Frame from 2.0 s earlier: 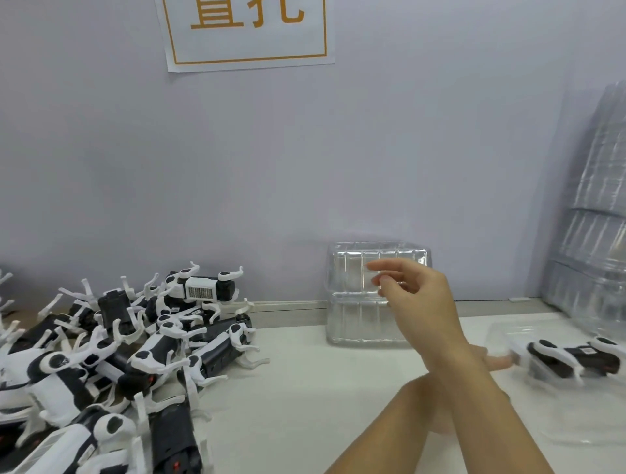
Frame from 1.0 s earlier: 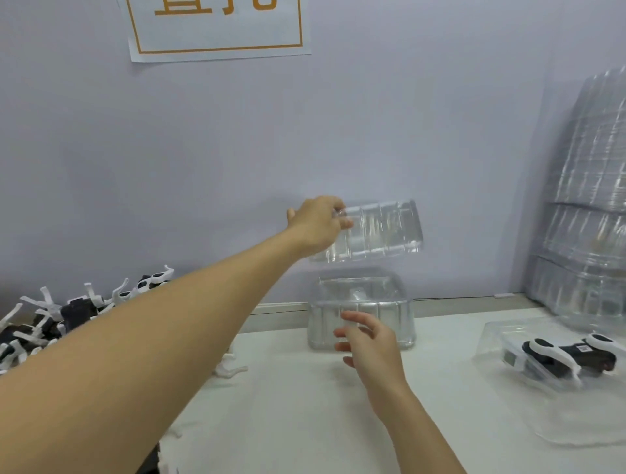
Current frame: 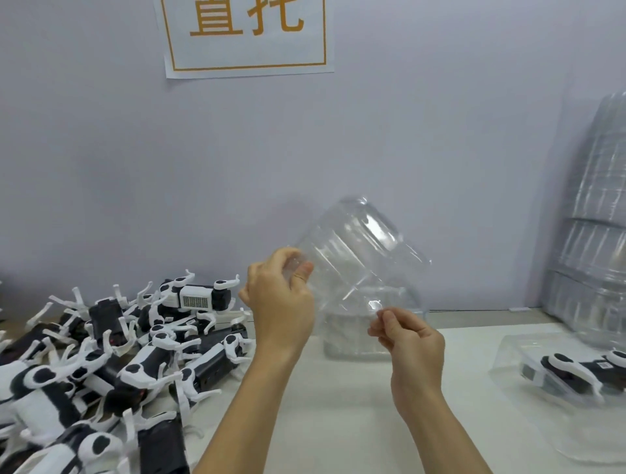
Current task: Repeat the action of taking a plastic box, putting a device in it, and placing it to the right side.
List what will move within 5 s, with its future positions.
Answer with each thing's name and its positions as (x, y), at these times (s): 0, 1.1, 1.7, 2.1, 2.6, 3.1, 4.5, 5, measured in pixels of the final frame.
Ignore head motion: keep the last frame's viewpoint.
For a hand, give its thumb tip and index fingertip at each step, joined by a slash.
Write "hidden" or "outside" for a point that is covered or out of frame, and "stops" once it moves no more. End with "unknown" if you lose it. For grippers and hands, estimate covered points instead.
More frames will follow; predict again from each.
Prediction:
clear plastic tray: (362, 259) (335, 284) (289, 302) (319, 356) (349, 418) stops
black and white robot dog: (210, 366) (210, 366) (210, 366) (210, 366) (209, 364) (254, 290) (323, 377) (326, 370)
stack of nested clear trays: (350, 256) (370, 279) stops
left hand: (305, 257)/(306, 250) (258, 252)/(279, 261) (247, 255)/(219, 245) (201, 274)/(211, 285) (216, 358)/(220, 345) (259, 293)/(251, 275) (280, 362)/(302, 353) (280, 364)/(302, 357)
right hand: (385, 316)/(378, 313) (379, 301)/(378, 294) (338, 284)/(319, 275) (351, 342)/(343, 317) (367, 362)/(346, 339) (332, 309)/(324, 282) (327, 388)/(315, 362) (331, 380)/(316, 354)

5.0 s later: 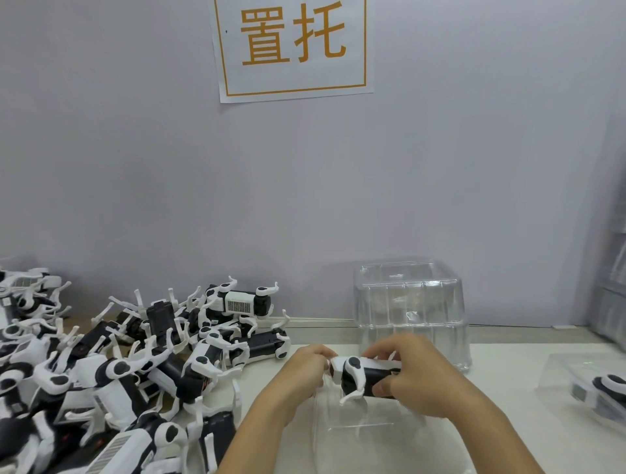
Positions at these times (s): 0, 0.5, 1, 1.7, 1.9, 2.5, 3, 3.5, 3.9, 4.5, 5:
black and white robot dog: (370, 377) (366, 393) (366, 394) (371, 396) (373, 396) (380, 396) (378, 394) (372, 395) (371, 391) stops
left hand: (322, 370)/(343, 364) (331, 374)/(339, 361) (333, 379)/(342, 361) (358, 415)/(355, 377) (368, 376)/(354, 376) (368, 378)/(353, 376) (369, 377)/(353, 374) (358, 360)/(354, 369) (334, 344)/(343, 342) (321, 364)/(344, 349) (322, 364)/(333, 352)
right hand: (373, 388)/(358, 362) (367, 398)/(354, 368) (365, 400)/(354, 368) (369, 399)/(354, 367) (368, 401)/(352, 371) (400, 380)/(413, 379) (402, 383)/(409, 373) (371, 374)/(365, 363) (334, 380)/(330, 361) (351, 368)/(346, 350) (412, 357)/(406, 340)

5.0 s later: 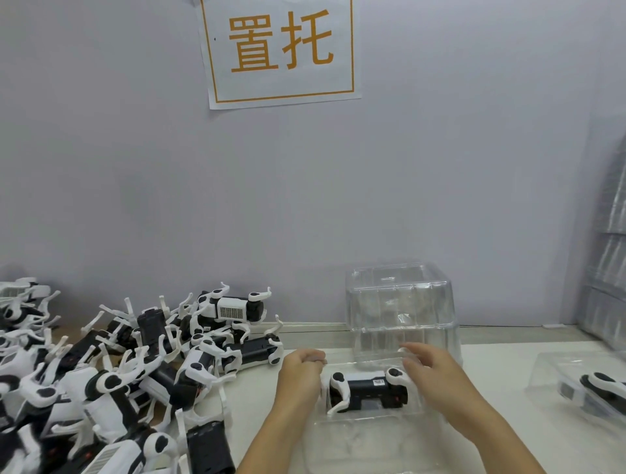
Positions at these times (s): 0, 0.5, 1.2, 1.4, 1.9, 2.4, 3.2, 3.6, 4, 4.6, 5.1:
clear plastic tray: (375, 420) (371, 421) (373, 422) (372, 421) (369, 337) (369, 340) (373, 334) (341, 321) (327, 319) (340, 326) (383, 409)
black and white robot dog: (368, 393) (366, 397) (365, 396) (364, 395) (372, 327) (370, 331) (370, 329) (338, 305) (331, 307) (346, 315) (382, 395)
left hand: (314, 369)/(326, 356) (345, 357)/(349, 340) (392, 446)/(371, 377) (391, 435)/(372, 375) (391, 383)/(376, 311) (392, 383)/(369, 321) (399, 380)/(371, 319) (340, 308)/(331, 296) (280, 294)/(333, 292) (331, 308)/(346, 309) (398, 363)/(373, 346)
right hand: (404, 360)/(398, 343) (401, 363)/(394, 350) (399, 366)/(392, 352) (396, 361)/(391, 351) (435, 349)/(424, 343) (424, 349)/(414, 345) (428, 326)/(404, 337) (443, 324)/(403, 326) (385, 327)/(361, 307) (406, 318)/(388, 308) (456, 327)/(438, 315)

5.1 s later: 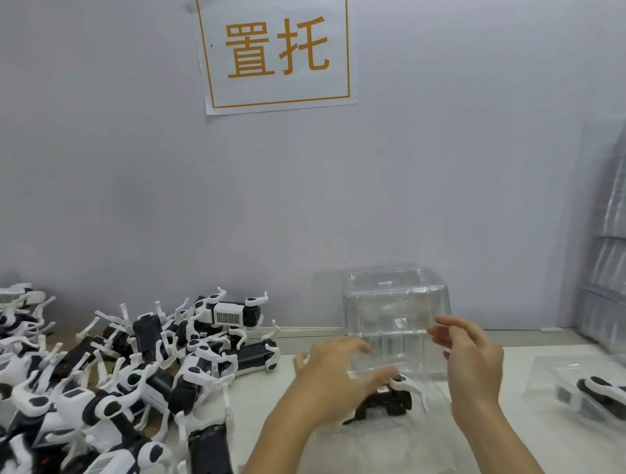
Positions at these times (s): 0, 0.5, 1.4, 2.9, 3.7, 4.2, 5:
clear plastic tray: (379, 415) (572, 406) stops
black and white robot dog: (379, 401) (585, 384) stops
clear plastic tray: hidden hidden hidden (339, 278) (474, 171) (344, 267) (334, 413)
stack of nested clear trays: (396, 299) (396, 299) (396, 299) (347, 287) (372, 257) (408, 315) (406, 309)
left hand: (394, 368)/(370, 352) (331, 354)/(351, 359) (322, 376)/(333, 380) (330, 319)/(335, 312) (344, 294)/(346, 286) (365, 334)/(367, 347) (311, 368)/(314, 353)
right hand: (452, 332)/(434, 320) (343, 334)/(328, 343) (446, 370)/(461, 353) (356, 297)/(356, 280) (505, 182)/(505, 169) (349, 257)/(349, 246) (320, 441)/(320, 408)

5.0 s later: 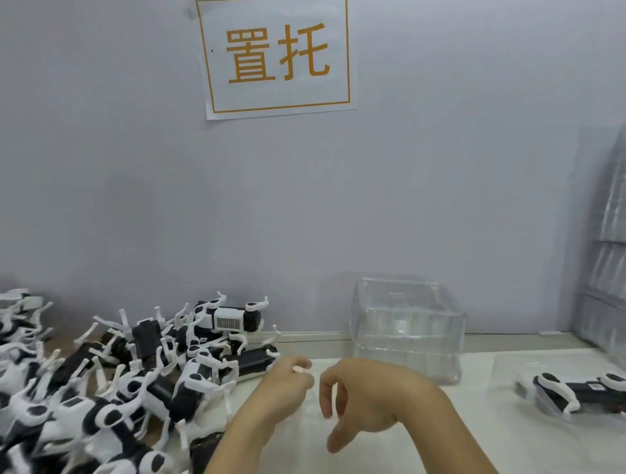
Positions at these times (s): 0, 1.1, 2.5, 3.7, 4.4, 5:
clear plastic tray: (337, 420) (371, 421) (368, 424) (369, 416) stops
black and white robot dog: (194, 374) (197, 372) (390, 288) (377, 323) (353, 373) (354, 380)
left hand: (313, 374)/(316, 359) (210, 357)/(197, 338) (349, 376)/(347, 353) (325, 372)/(295, 344) (309, 372)/(327, 356) (309, 349)/(320, 354)
right hand: (323, 449)/(323, 415) (359, 357)/(356, 359) (385, 277)/(377, 279) (370, 332)/(370, 318) (357, 391)/(353, 364) (357, 392)/(353, 359)

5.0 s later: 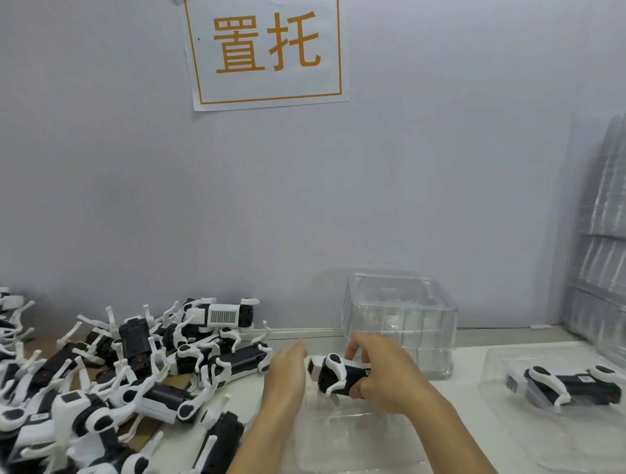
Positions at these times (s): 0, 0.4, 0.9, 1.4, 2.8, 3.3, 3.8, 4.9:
black and white robot dog: (345, 376) (345, 377) (341, 389) (342, 391) (353, 388) (354, 386) (355, 388) (343, 391)
left hand: (300, 346)/(312, 351) (311, 351)/(314, 350) (304, 377)/(311, 357) (307, 382)/(312, 353) (336, 372)/(335, 367) (347, 380)/(335, 372) (345, 377)/(336, 370) (308, 341)/(318, 353)
right hand: (349, 388)/(344, 355) (342, 389)/(339, 357) (342, 390)/(336, 363) (341, 390)/(336, 363) (369, 377)/(371, 366) (373, 371)/(369, 360) (376, 382)/(375, 366) (305, 385)/(307, 371)

